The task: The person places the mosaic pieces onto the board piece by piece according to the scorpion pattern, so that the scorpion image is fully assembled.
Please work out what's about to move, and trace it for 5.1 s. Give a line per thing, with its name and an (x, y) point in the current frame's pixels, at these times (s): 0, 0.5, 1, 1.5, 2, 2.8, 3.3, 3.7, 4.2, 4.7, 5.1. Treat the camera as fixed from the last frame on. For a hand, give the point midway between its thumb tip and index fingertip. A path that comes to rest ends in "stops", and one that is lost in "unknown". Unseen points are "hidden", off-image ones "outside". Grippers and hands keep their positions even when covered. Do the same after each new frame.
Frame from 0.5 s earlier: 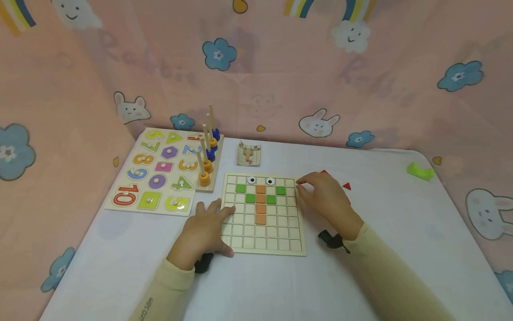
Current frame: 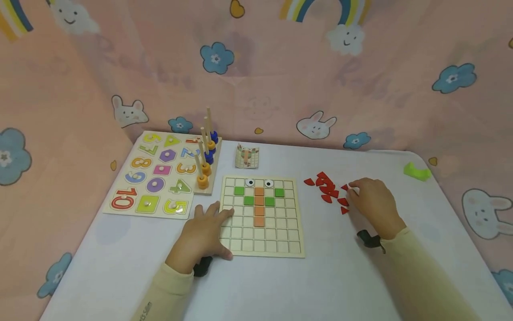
red triangle tile: (345, 187) (346, 185) (343, 186) (342, 191) (336, 191) (270, 236) stops
red triangle tile: (344, 210) (344, 210) (344, 210) (344, 210) (344, 210) (344, 210) (344, 210) (344, 210) (343, 210) (341, 213) (320, 219)
right hand: (354, 190) (355, 191) (351, 190) (350, 195) (342, 196) (277, 236) (282, 243) (341, 213) (347, 217) (347, 219) (324, 225)

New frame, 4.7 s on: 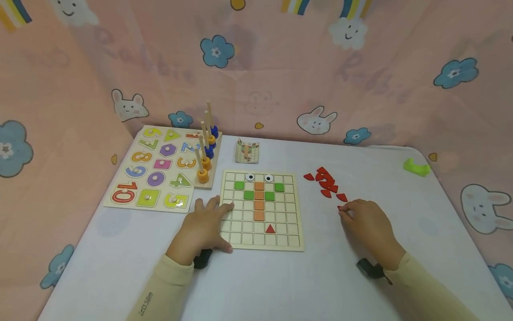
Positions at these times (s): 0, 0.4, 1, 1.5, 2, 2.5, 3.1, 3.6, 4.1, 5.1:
red triangle tile: (341, 208) (320, 214) (270, 237) stops
right hand: (346, 214) (324, 220) (277, 240) (276, 240) (276, 237) (314, 198) (327, 207) (281, 250) (279, 253) (277, 253)

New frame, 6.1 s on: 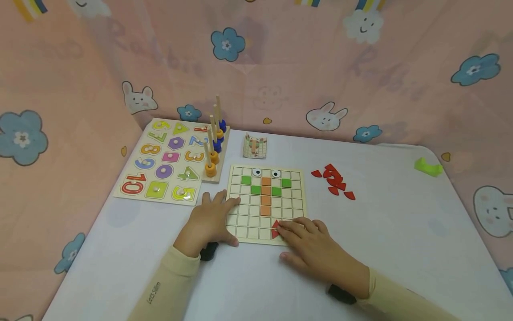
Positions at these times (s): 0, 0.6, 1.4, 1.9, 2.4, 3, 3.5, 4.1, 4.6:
red quarter-circle tile: (317, 173) (317, 173) (315, 174) (315, 173) (316, 177) (316, 180) (315, 181) (287, 176) (286, 176)
right hand: (285, 241) (324, 186) (322, 175) (320, 176) (323, 178) (324, 182) (324, 182) (296, 179) (300, 177)

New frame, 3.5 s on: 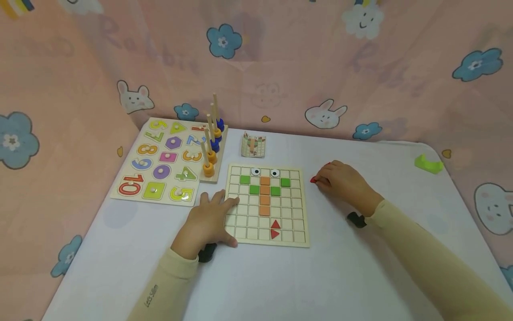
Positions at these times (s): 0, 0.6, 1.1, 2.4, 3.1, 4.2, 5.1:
red quarter-circle tile: (314, 180) (286, 175) stops
red quarter-circle tile: hidden hidden hidden (326, 165) (325, 164) (293, 182) (294, 183)
right hand: (324, 180) (295, 178) (299, 176) (331, 168) (331, 166) (299, 186) (312, 176)

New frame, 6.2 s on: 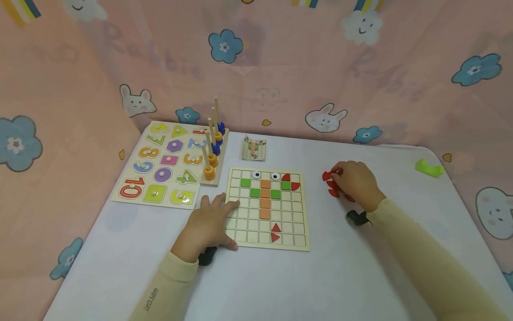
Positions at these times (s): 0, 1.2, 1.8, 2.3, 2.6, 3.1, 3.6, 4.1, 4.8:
red quarter-circle tile: (335, 172) (330, 171) (332, 172) (299, 175) (274, 183) stops
right hand: (339, 175) (335, 174) (337, 175) (303, 178) (279, 187) (280, 188) (286, 186) (327, 179) (328, 181)

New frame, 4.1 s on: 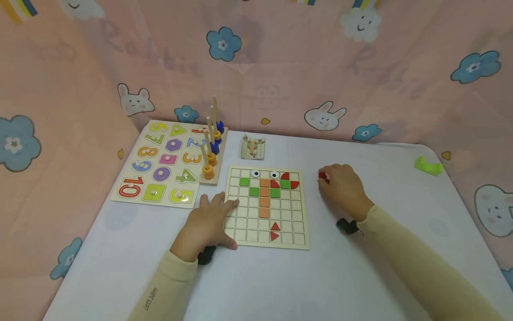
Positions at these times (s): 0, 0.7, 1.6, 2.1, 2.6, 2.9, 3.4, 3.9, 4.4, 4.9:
red quarter-circle tile: (322, 175) (320, 178) (255, 181) stops
red quarter-circle tile: (331, 182) (331, 182) (331, 182) (331, 182) (328, 182) (327, 182) (318, 181) (316, 179) (314, 184) (276, 174)
right hand: (326, 177) (327, 179) (265, 183) (266, 184) (307, 175) (333, 183) (325, 183) (321, 183) (321, 185) (282, 180)

